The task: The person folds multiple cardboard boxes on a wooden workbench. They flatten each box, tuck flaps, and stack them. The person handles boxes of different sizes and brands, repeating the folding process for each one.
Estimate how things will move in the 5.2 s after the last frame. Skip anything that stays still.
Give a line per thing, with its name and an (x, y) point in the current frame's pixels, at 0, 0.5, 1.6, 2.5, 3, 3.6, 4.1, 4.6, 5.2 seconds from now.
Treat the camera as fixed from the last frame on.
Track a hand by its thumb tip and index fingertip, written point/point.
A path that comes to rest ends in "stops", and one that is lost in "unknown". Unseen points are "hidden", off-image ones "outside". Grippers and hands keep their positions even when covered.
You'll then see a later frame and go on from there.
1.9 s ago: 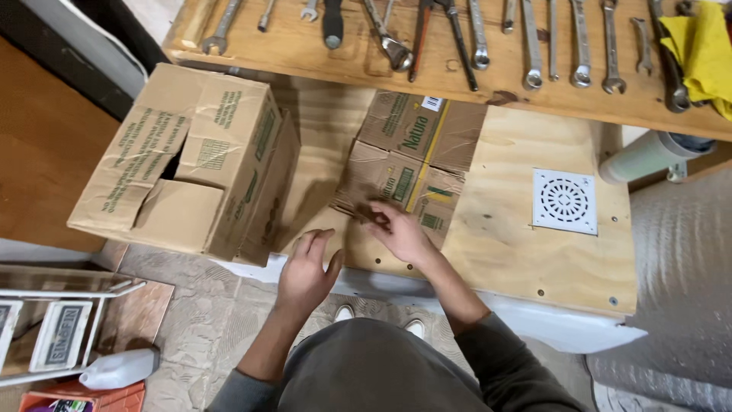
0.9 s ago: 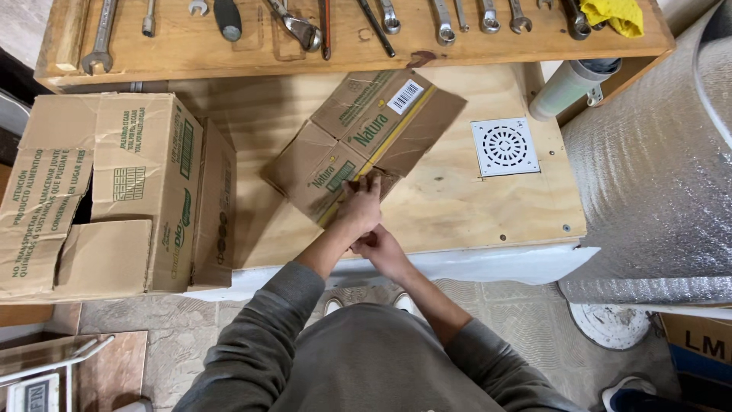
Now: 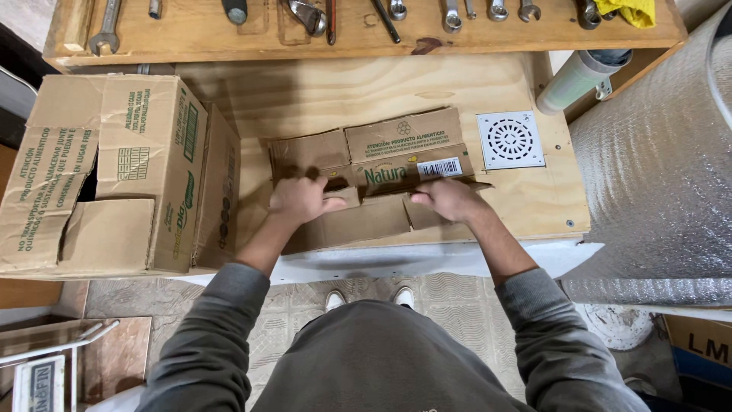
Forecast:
brown Natura cardboard box: (375, 181) (376, 182) (378, 165) (380, 177) (370, 177) (378, 158) (381, 144) (392, 143) (385, 156)
left hand: (340, 202)/(320, 190) (339, 191)/(333, 169) (336, 157)/(348, 139) (320, 155)/(313, 161) (308, 144)/(303, 153) (305, 164)/(300, 163) (322, 163)/(318, 164) (372, 188)/(370, 195) (407, 216)/(398, 215)
right hand: (412, 196)/(418, 197) (376, 207)/(387, 171) (353, 217)/(366, 189) (391, 240)/(398, 223) (404, 237)/(402, 221) (414, 216)/(413, 194) (409, 155)/(443, 133) (437, 143)/(446, 112) (439, 132)/(427, 101)

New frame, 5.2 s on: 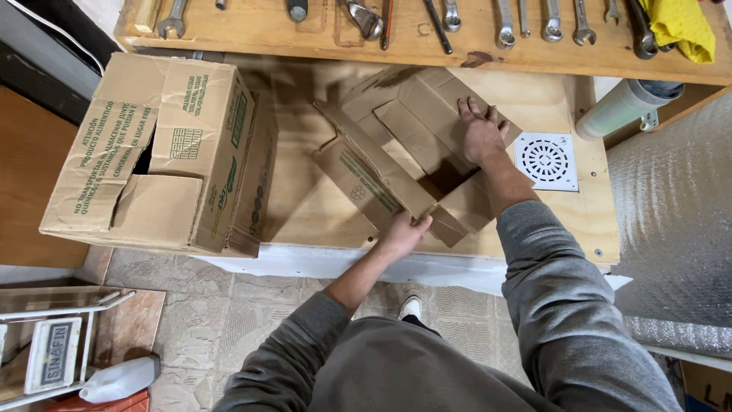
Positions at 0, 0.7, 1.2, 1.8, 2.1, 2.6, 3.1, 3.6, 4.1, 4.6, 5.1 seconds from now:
brown Natura cardboard box: (414, 154) (404, 180) (411, 178) (407, 179) (405, 178) (407, 175) (403, 177) (410, 176) (409, 178) (415, 181) (420, 181)
left hand: (429, 216)/(419, 215) (307, 166)/(307, 158) (346, 203)/(347, 181) (335, 194)/(334, 192) (332, 198)/(326, 223) (326, 223)/(328, 163) (335, 216)/(346, 172) (350, 189)/(329, 161) (371, 209)/(373, 190) (378, 208)/(373, 179) (387, 209)/(379, 181)
right hand: (471, 137)/(462, 105) (432, 141)/(413, 118) (456, 133)/(468, 100) (457, 131)/(469, 103) (458, 130)/(469, 104) (458, 132)/(471, 104) (459, 131)/(473, 103) (463, 127)/(474, 105) (467, 123)/(470, 106) (505, 114)/(469, 126) (393, 215)/(412, 167)

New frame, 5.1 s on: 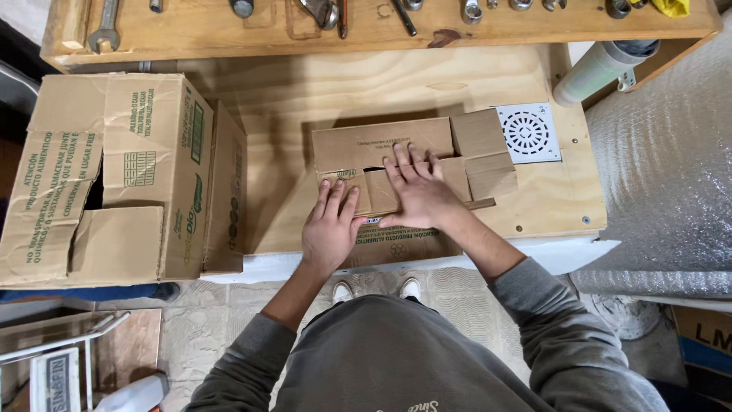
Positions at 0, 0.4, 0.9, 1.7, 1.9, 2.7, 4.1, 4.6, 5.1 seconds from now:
brown Natura cardboard box: (400, 181) (399, 181) (408, 182) (406, 201) (405, 203) (407, 203) (410, 204) (400, 196) (400, 194)
left hand: (370, 216)/(358, 188) (400, 174)/(394, 162) (473, 179)/(528, 165) (473, 178)/(474, 179) (471, 183)/(485, 187) (481, 177)/(478, 177) (450, 168)/(457, 179) (384, 126)/(388, 123) (328, 190)/(338, 184)
right hand: (378, 219)/(392, 165) (375, 221)/(386, 162) (382, 220)/(396, 173) (389, 224)/(414, 188) (389, 223)/(414, 191) (389, 216)/(418, 188) (415, 215)/(443, 198) (410, 204)/(433, 189) (410, 204)/(436, 188)

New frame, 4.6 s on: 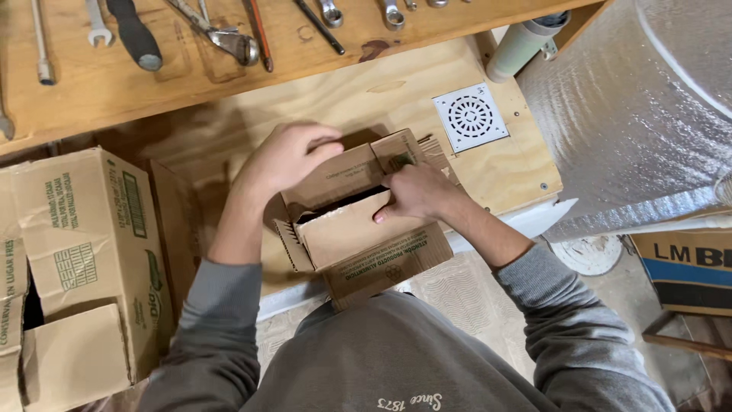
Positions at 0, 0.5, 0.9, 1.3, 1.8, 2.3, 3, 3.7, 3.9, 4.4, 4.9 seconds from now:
left hand: (330, 151)/(333, 145) (287, 232)/(297, 220) (299, 219)/(299, 222) (321, 229)/(313, 207) (299, 256)/(295, 223) (272, 255)/(277, 222) (295, 237)/(285, 230) (276, 236)/(282, 234) (280, 237)/(290, 234) (343, 242)/(318, 215) (324, 223)/(294, 198)
right hand: (375, 218)/(394, 196) (375, 219)/(396, 194) (396, 226)/(405, 204) (386, 218)/(395, 179) (441, 204)/(461, 169) (422, 218)/(420, 209) (413, 213)/(423, 205) (429, 213)/(428, 204) (420, 200)/(430, 203) (410, 201)/(419, 179) (410, 211)/(423, 173)

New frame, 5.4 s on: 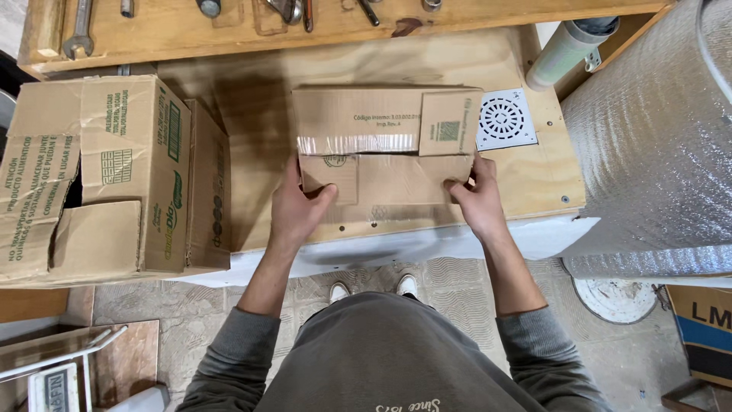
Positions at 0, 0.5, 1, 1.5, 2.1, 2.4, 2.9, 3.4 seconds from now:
brown Natura cardboard box: (385, 149) (381, 157) (389, 164) (386, 161) (379, 172) (375, 174) stops
left hand: (330, 188)/(300, 160) (292, 191)/(292, 187) (289, 196)/(288, 186) (401, 203)/(388, 177) (346, 216)/(319, 182) (339, 235)/(315, 212) (316, 220)/(286, 207) (306, 221)/(281, 205)
right hand: (446, 185)/(469, 148) (452, 188)/(457, 174) (477, 193)/(474, 185) (392, 159)/(399, 119) (433, 131)/(436, 127) (439, 132)/(436, 138) stops

